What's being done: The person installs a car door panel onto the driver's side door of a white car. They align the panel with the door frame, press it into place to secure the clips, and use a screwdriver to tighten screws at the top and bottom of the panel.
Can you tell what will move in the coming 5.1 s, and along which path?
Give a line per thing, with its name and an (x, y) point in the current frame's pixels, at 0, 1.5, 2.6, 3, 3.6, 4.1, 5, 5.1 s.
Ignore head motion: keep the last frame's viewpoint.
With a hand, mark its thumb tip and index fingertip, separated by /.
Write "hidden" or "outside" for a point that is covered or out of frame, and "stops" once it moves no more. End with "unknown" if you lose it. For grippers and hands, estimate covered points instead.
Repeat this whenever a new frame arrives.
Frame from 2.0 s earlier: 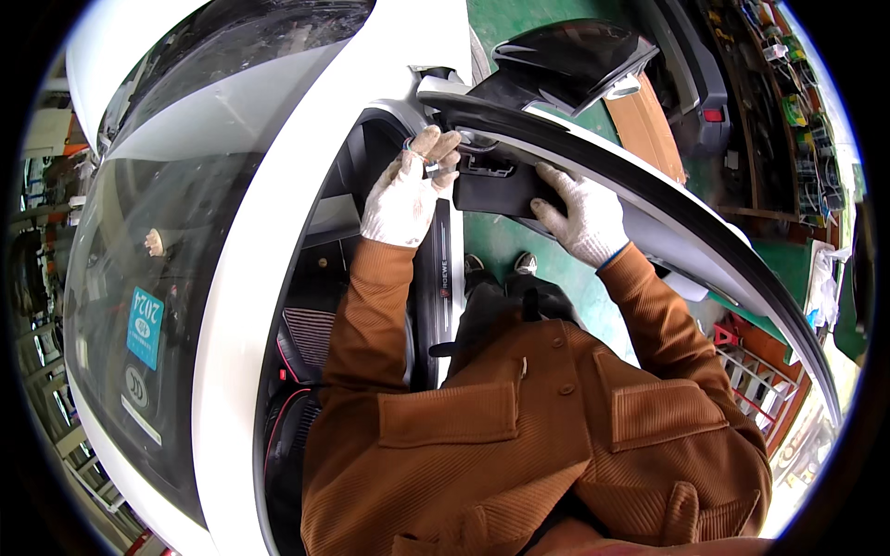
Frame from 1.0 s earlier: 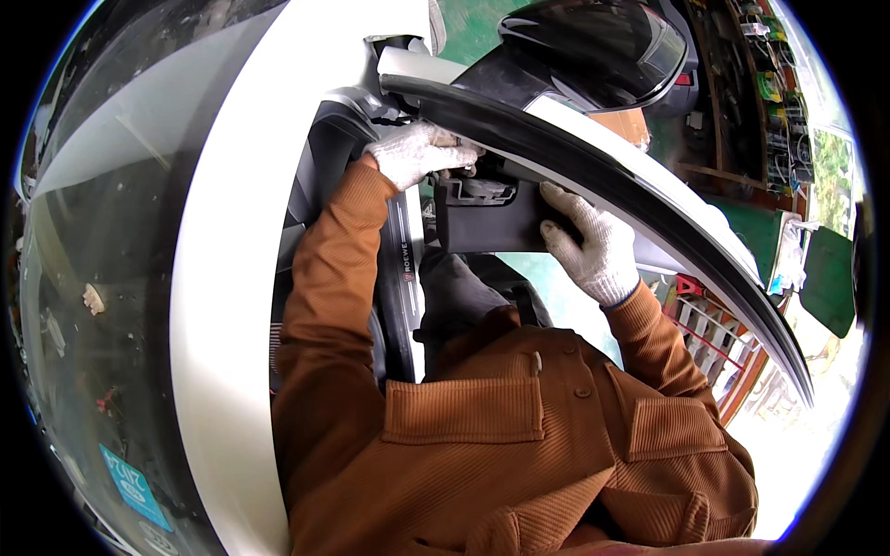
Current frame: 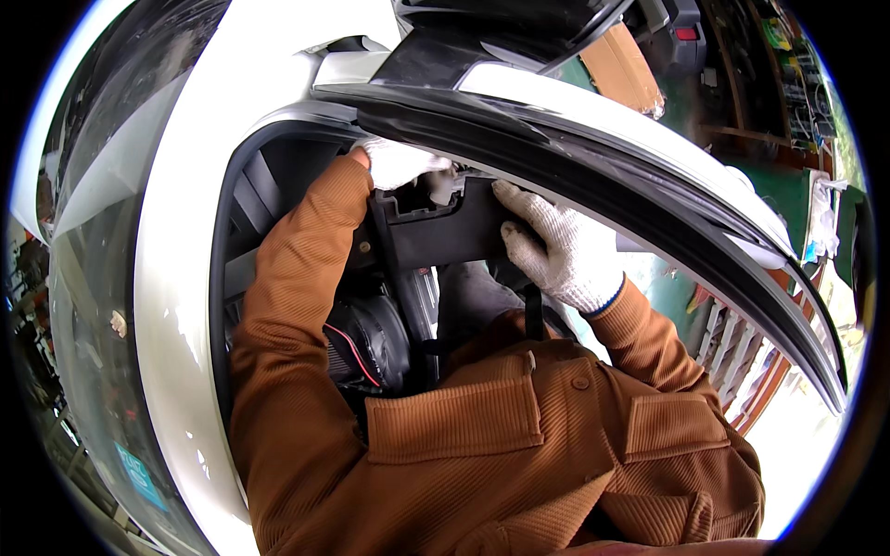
dark gray interior door panel: (605, 236) (569, 235) (571, 229) (568, 230) (568, 231) (571, 232) (578, 240) (578, 238)
white car door with black mirror: (612, 132) (634, 140) (590, 121) (585, 112) stops
left hand: (449, 159)/(451, 147) (441, 158)/(446, 141) (461, 174)/(475, 158) (461, 172)/(479, 150) (458, 171)/(474, 147) (468, 177)/(479, 156) (453, 164)/(473, 144) (453, 165)/(473, 138)
right hand: (516, 229)/(504, 187) (461, 202)/(444, 164) (509, 186)/(494, 176) (513, 186)/(499, 175) (513, 179)/(502, 175) (510, 182)/(497, 176) (481, 161)/(493, 150) (480, 157)/(492, 148)

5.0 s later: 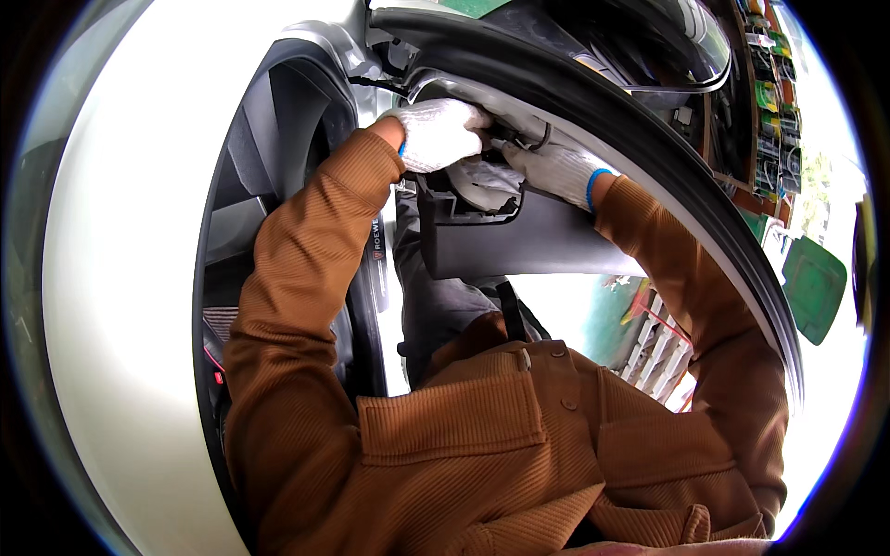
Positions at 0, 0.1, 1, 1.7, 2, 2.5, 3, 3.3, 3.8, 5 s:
dark gray interior door panel: (584, 246) (585, 244) (590, 241) (593, 242) (592, 241) (559, 204) (562, 199) (567, 205) (581, 190) (592, 93)
white car door with black mirror: (640, 132) (640, 132) (640, 132) (640, 132) (640, 132) (657, 154) (641, 147) (639, 146) (640, 141) (642, 153)
left hand: (474, 146)/(491, 130) (472, 147)/(492, 124) (477, 139)/(496, 127) (478, 142)/(489, 134) (475, 130)/(486, 133) (401, 115)/(427, 113) (396, 129)/(415, 103) (405, 165)/(405, 141) (382, 212)/(388, 204) (298, 340)/(302, 339)
right hand: (501, 149)/(508, 140) (501, 145)/(507, 139) (502, 156)/(503, 147) (542, 184)/(523, 168) (530, 173)/(517, 152) (583, 216)/(583, 170) (586, 233)/(618, 168) (584, 229)/(605, 165) (595, 214)/(615, 157) (276, 279)/(229, 297)

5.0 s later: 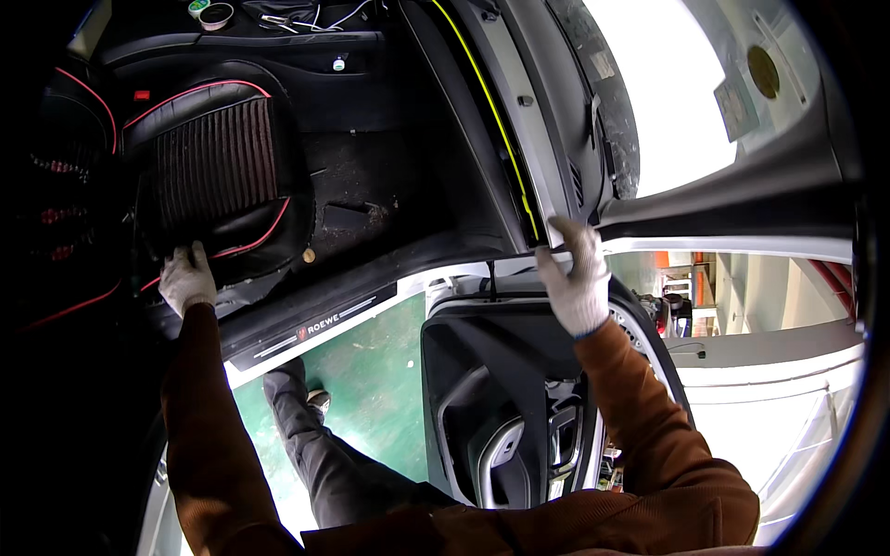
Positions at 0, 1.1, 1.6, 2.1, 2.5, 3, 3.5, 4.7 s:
black triangular trim cover: hidden (479, 30) (484, 340) (596, 399) (601, 342) stops
left hand: (195, 245)/(185, 252) (198, 253)/(190, 257) (447, 335)/(426, 302) (593, 363)/(579, 363) (592, 304)/(581, 299) (590, 318)/(586, 312) (588, 322)/(593, 315) (594, 353)/(586, 316)
right hand: (546, 250)/(557, 217) (497, 52)/(503, 40) (498, 364)/(508, 344) (599, 422)/(625, 408) (611, 375)/(629, 364) (603, 375)/(625, 362) (614, 366)/(630, 358) (613, 371)/(616, 360)

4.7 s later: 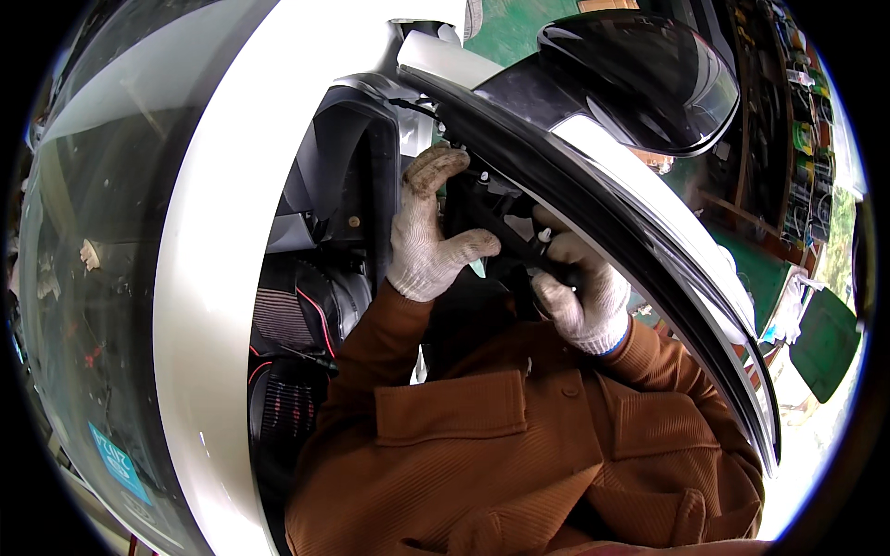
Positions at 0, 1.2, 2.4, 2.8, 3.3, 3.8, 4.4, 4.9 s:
dark gray interior door panel: (584, 271) (584, 271) (584, 271) (584, 271) (584, 271) (584, 271) (584, 271) (609, 249)
white car door with black mirror: (647, 195) (647, 195) (647, 195) (647, 195) (647, 195) (647, 195) (647, 195) (672, 212)
black triangular trim cover: (501, 234) (510, 197) (553, 150) (540, 140) (548, 169) (544, 166) (524, 173) (526, 197)
left hand: (501, 239)/(462, 162) (500, 203)/(471, 134) (469, 150)/(470, 115) (451, 146)/(465, 107) (457, 152)/(472, 122) (454, 162)/(472, 123) (460, 170)/(469, 127) (417, 163)/(433, 137)
right hand: (530, 280)/(547, 233) (544, 202)/(547, 184) (550, 164)/(591, 136) (531, 172)/(592, 132) (607, 207)/(627, 143) (607, 178)/(617, 124) (542, 188)/(552, 152) (573, 249)/(599, 191)

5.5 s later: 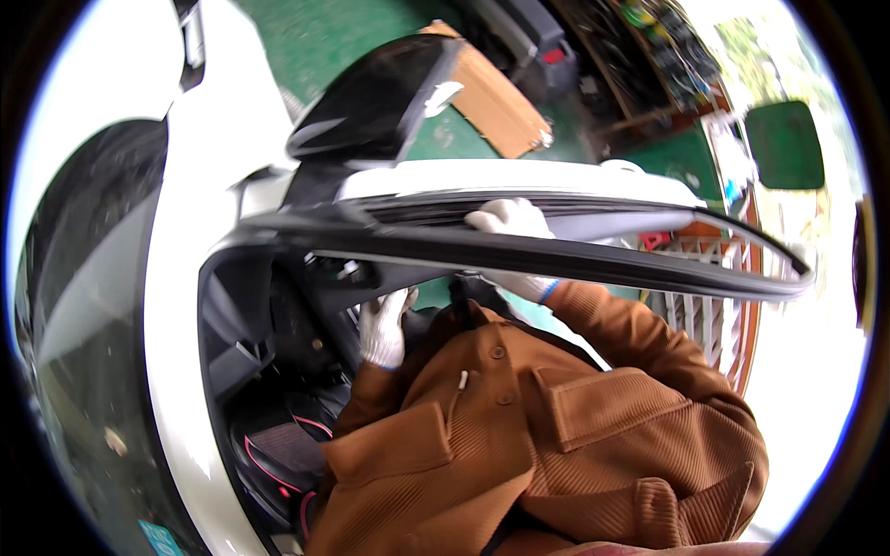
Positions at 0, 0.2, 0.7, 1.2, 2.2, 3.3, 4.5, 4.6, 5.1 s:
dark gray interior door panel: (480, 243) (503, 242) (511, 251) (527, 240) (518, 234) (501, 240) (486, 251) (488, 249) (491, 245)
white car door with black mirror: (508, 181) (517, 182) (525, 184) (529, 186) (524, 186) (507, 183) (491, 186) stops
black triangular trim cover: (362, 281) (332, 290) hidden hidden hidden hidden hidden hidden hidden
left hand: (394, 284)/(390, 266) (416, 292)/(412, 283) (376, 277)/(398, 283) (436, 297)/(432, 288) (515, 244)/(522, 184) (443, 250)/(421, 184) (418, 272)/(411, 226) (415, 271)/(408, 228) (413, 284)/(419, 266)
right hand: (480, 251)/(475, 222) (465, 252)/(468, 229) (476, 258)/(461, 229) (540, 216)/(533, 184) (635, 232)/(622, 214) (540, 242)/(524, 183) (503, 268)/(485, 217) (500, 262)/(488, 214) (483, 265)/(463, 217)

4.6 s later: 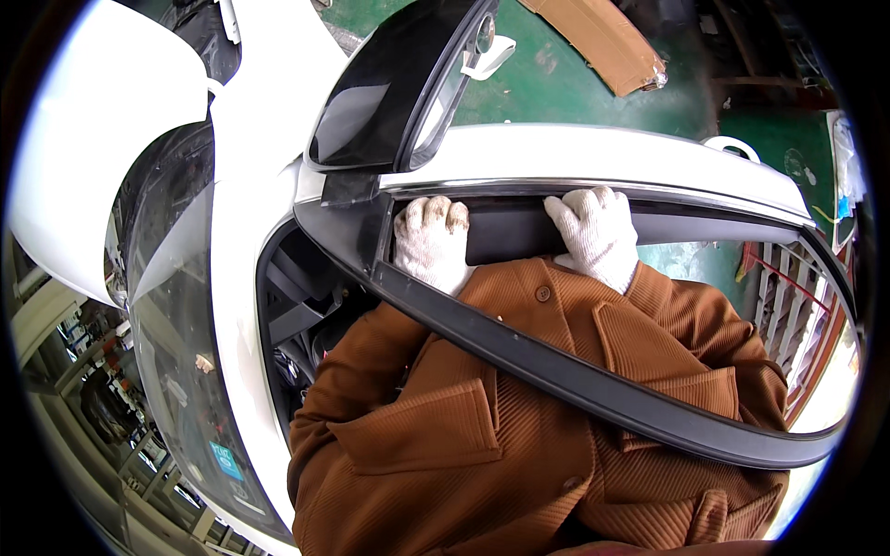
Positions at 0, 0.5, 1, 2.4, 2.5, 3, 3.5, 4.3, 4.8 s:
dark gray interior door panel: (556, 228) (556, 226) (554, 228) (557, 230) (558, 229) (561, 240) (561, 234) (550, 244) (540, 252)
white car door with black mirror: (570, 158) (566, 157) (556, 157) (550, 159) (564, 160) (582, 205) (584, 197) (582, 181) (564, 190)
black triangular trim cover: hidden hidden (416, 228) (409, 229) (411, 234) (401, 246) stops
left hand: (469, 248)/(460, 207) (458, 269)/(461, 257) (345, 244)/(359, 222) (372, 235)/(387, 210) (377, 236)/(393, 209) (405, 248)/(400, 206) (368, 236)/(358, 223) (409, 275)/(411, 255) (397, 265)/(390, 240)
right hand: (560, 252)/(551, 201) (536, 257)/(516, 208) (489, 265)/(470, 208) (454, 267)/(438, 198) (454, 277)/(440, 201) (530, 242)/(492, 195) (527, 232)/(491, 179) (532, 238)/(497, 190) (525, 236)/(486, 187)

